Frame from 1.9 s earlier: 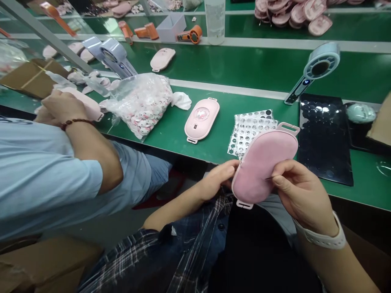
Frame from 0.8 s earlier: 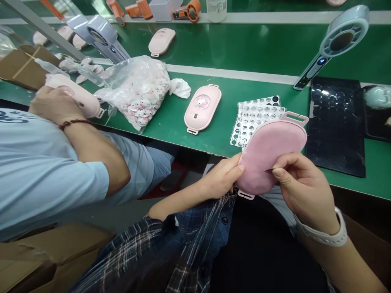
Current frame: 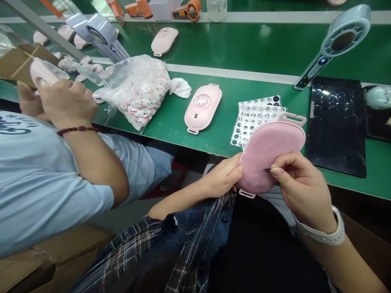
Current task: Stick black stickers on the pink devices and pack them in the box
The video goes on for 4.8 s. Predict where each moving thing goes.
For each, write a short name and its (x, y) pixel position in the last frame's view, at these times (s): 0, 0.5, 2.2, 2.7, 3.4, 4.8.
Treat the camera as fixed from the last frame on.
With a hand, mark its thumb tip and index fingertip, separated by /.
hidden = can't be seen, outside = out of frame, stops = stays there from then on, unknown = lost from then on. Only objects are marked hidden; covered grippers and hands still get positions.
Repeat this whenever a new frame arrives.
pink oval device: (271, 156) (268, 157) (264, 160) stops

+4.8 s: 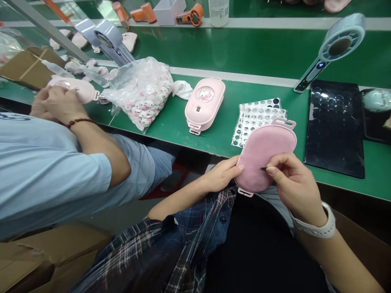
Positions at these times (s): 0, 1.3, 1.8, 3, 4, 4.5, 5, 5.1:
small black sticker: (263, 168) (269, 168) (273, 165) (270, 172) (279, 165) hidden hidden hidden
left hand: (246, 166)/(254, 161) (246, 170)/(257, 164) (246, 174)/(253, 159) (241, 176)/(255, 159) (244, 162)/(254, 160) (247, 167)/(256, 155) (239, 157)/(256, 161) (238, 157)/(255, 161)
right hand: (265, 165)/(267, 169) (272, 163)/(274, 167) (276, 159)/(277, 164) (272, 169)/(274, 171) (284, 161)/(280, 164) (313, 186)/(299, 185) (328, 176)/(314, 181) (325, 175)/(313, 182)

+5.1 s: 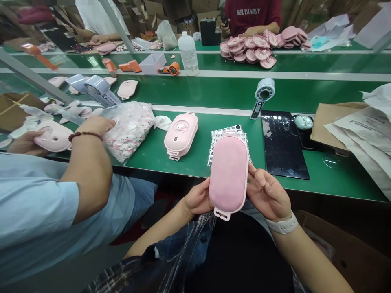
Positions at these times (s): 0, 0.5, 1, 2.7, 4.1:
pink oval device: (229, 174) (225, 182) (220, 187) (230, 122) (230, 130)
pink oval device: (181, 132) (181, 132) (181, 132) hidden (217, 167)
left hand: (211, 177)/(227, 178) (206, 192)/(237, 184) unknown
right hand: (263, 182)/(262, 188) (252, 179)/(251, 184) (252, 178)/(253, 185) (240, 127)/(243, 129) (225, 190)/(226, 194)

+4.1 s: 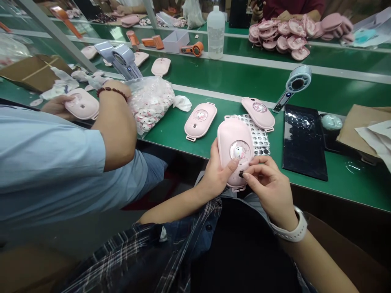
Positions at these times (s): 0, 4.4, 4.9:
pink oval device: (236, 151) (317, 261) hidden
pink oval device: (201, 120) (218, 106) (216, 165)
left hand: (240, 158)/(224, 137) (231, 98)/(227, 99) (219, 159)/(214, 151)
right hand: (244, 172)/(244, 177) (312, 233)/(312, 238) (270, 154)/(264, 153)

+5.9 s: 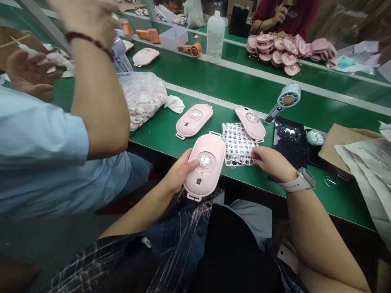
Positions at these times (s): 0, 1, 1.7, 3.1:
pink oval device: (205, 165) (232, 166) (231, 166) (254, 189)
small black sticker: hidden (237, 188) (233, 190) (248, 216)
left hand: (203, 160)/(201, 152) (231, 168)/(222, 151) (230, 170)/(221, 150) (255, 201)/(257, 177)
right hand: (256, 162)/(255, 161) (239, 187)/(248, 184) (235, 189)/(244, 188) (259, 207)/(260, 186)

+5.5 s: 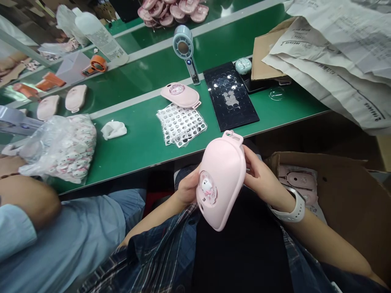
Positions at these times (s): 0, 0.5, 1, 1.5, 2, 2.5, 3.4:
right hand: (235, 176)/(229, 147) (231, 174)/(228, 147) (232, 179)/(227, 145) (234, 177)/(226, 147) (228, 173)/(224, 147) (231, 174)/(224, 148) (233, 176)/(223, 150)

